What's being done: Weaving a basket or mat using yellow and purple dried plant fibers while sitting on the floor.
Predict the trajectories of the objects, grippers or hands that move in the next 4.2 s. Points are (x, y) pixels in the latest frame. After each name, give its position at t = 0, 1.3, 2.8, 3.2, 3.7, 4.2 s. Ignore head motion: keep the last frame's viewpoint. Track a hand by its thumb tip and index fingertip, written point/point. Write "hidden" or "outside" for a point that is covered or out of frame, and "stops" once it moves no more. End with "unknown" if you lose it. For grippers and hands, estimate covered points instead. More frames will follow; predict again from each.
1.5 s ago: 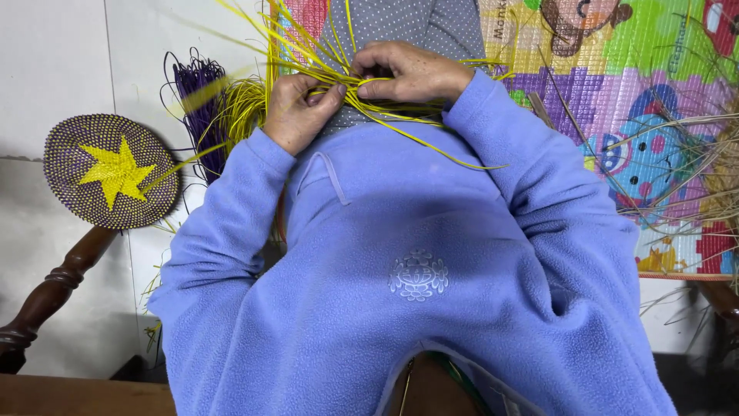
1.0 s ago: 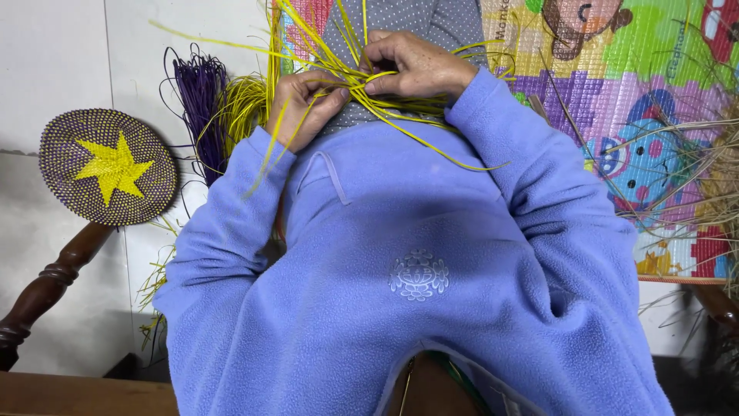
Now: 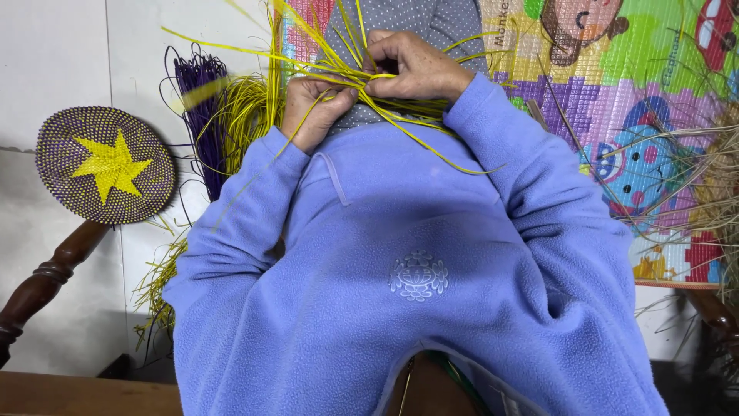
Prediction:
partly woven yellow fiber piece: (360, 83) (344, 67) (353, 71) (354, 75) stops
left hand: (350, 96)/(353, 88) (336, 80)/(336, 84) (347, 83)/(348, 75) (352, 87)/(349, 77) (355, 92)/(349, 80) (358, 93)/(353, 81)
right hand: (374, 88)/(377, 82) (364, 105)/(364, 100) (365, 78)/(358, 78) (374, 87)/(363, 79) (343, 73)/(353, 67) (353, 79)/(349, 71)

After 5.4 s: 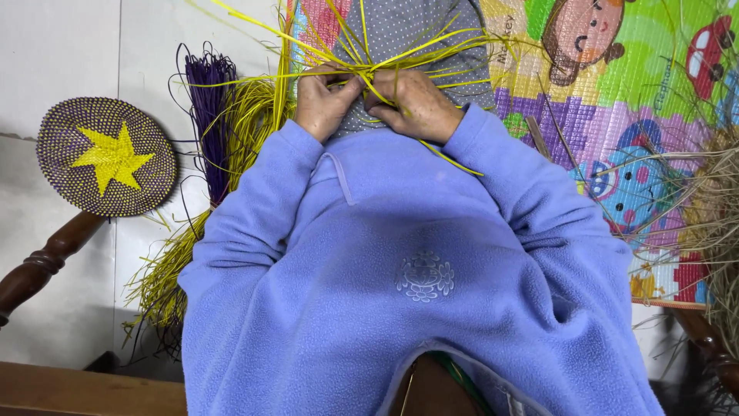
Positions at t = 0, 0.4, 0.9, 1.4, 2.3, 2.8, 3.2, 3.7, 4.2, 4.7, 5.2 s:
right hand: (378, 114)/(375, 110) (378, 90)/(380, 84) (378, 96)/(379, 84) (374, 69)/(372, 69) (381, 73)/(368, 69) (352, 68)/(351, 61) (382, 97)/(382, 92) (380, 109)/(383, 105) (388, 98)/(390, 93) (375, 71)/(374, 71) (379, 80)/(384, 77)

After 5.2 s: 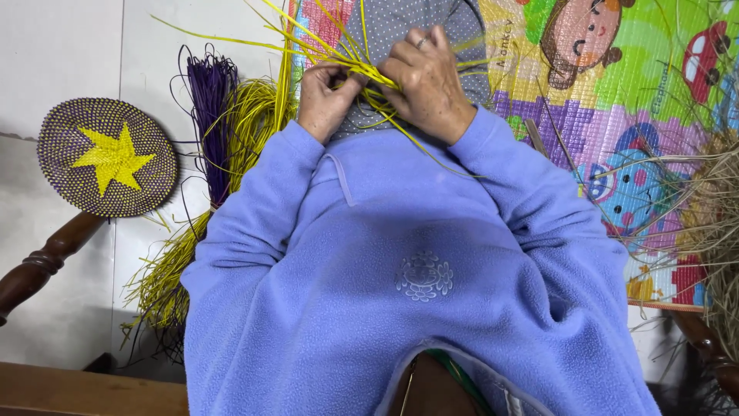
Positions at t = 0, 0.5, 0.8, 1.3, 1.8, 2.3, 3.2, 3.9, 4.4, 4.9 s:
partly woven yellow fiber piece: (365, 70) (368, 68) (388, 55) (383, 51) (383, 60) (383, 76) (375, 81) (369, 104) (358, 100) (361, 96)
left hand: (361, 79)/(359, 72) (367, 73)/(360, 72) (380, 61)/(368, 61) (377, 55)/(371, 54) (383, 51)/(377, 62) (375, 82)/(368, 76) (369, 95)/(372, 89) (360, 96)/(344, 58) (329, 101)/(320, 94) (336, 97)/(349, 90)
right hand: (380, 79)/(385, 76) (677, 47)/(561, 87) (426, 67)/(434, 60) (373, 123)/(399, 64) (443, 72)/(439, 47) (399, 84)/(401, 67) (387, 97)/(389, 80) (381, 102)/(379, 98) (378, 103)/(372, 100) (377, 104)/(375, 89)

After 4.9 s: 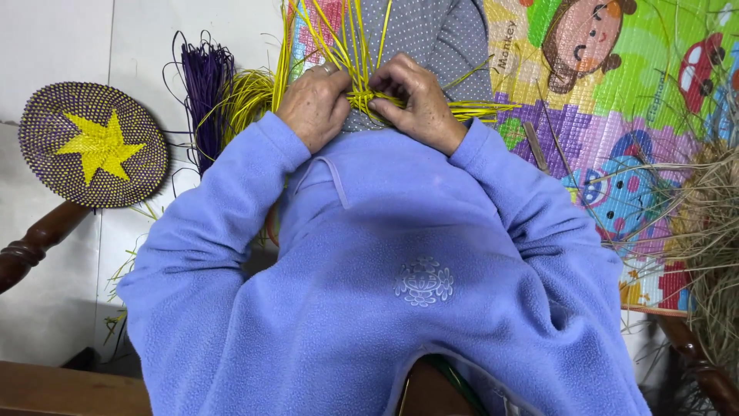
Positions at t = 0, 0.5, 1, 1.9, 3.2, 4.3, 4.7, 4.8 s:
partly woven yellow fiber piece: (360, 95) (365, 89) (366, 80) (369, 75) (361, 74) stops
left hand: (335, 96)/(347, 89) (338, 98)/(350, 91) (355, 93)/(358, 90) (359, 86)/(358, 85) (360, 89)/(360, 93) (352, 76)/(356, 71) (353, 80)/(355, 79) (354, 81)/(354, 82)
right hand: (375, 104)/(375, 88) (378, 100)/(382, 88) (376, 81)/(372, 71) (369, 116)/(380, 102) (371, 80)/(370, 70) (364, 96)/(374, 96) (374, 82)/(374, 84) (372, 76)/(371, 79)

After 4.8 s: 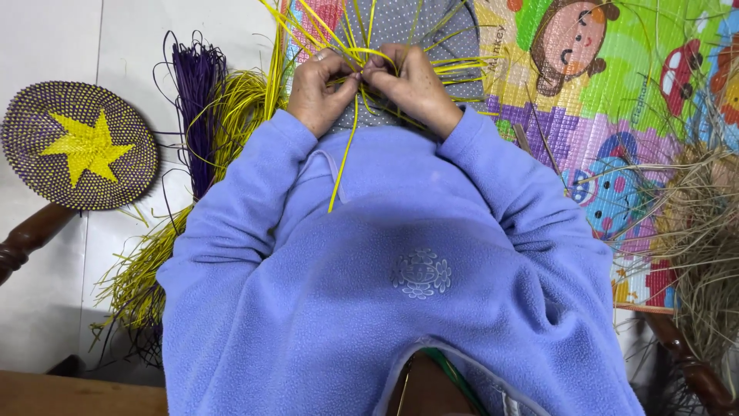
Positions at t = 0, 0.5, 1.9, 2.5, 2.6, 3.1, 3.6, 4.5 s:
partly woven yellow fiber piece: (359, 72) (357, 72) (366, 81) (363, 75) (362, 73) (356, 75) (356, 66) (369, 48)
left hand: (351, 80)/(351, 81) (354, 79)/(355, 77) (355, 82)/(348, 89) (358, 84)/(353, 89) (360, 84)/(356, 84) (353, 80)/(352, 80) (349, 64)/(349, 61) (374, 56)/(357, 59)
right hand: (370, 74)/(369, 78) (372, 75)/(367, 64) (386, 83)/(389, 78) (375, 75)/(373, 76) (373, 69)/(372, 70) (440, 31)/(427, 51) (344, 99)/(374, 60) (389, 63)/(391, 69)

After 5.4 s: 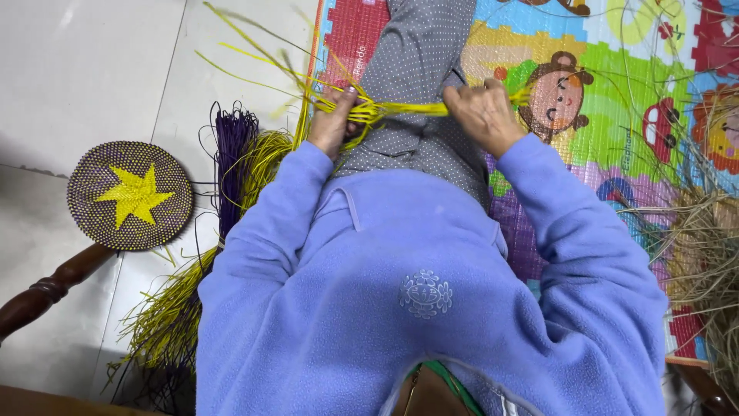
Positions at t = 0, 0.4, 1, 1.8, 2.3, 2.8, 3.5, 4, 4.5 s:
partly woven yellow fiber piece: (372, 111) (377, 120) (399, 114) (392, 122) (391, 126) (408, 123) (387, 123) stops
small bunch of straight yellow fibers: (304, 116) (304, 116) (304, 116) (304, 116) (304, 116) (304, 116) (294, 161) (271, 152) (179, 163)
left hand: (351, 93)/(356, 103) (378, 100)/(376, 117) (283, 63)/(294, 64) (374, 119)/(377, 110) (320, 82)/(327, 76) (185, 45)/(183, 52) (283, 174)/(277, 175) (275, 167)/(268, 167) (177, 143)/(184, 149)
right hand: (463, 98)/(465, 107) (405, 156)/(414, 74) (413, 127)/(414, 117) (412, 126)/(415, 127) (397, 135)/(406, 134) (407, 136)/(416, 127) (431, 147)/(438, 108) (438, 137)/(439, 117) (441, 140)/(443, 124)

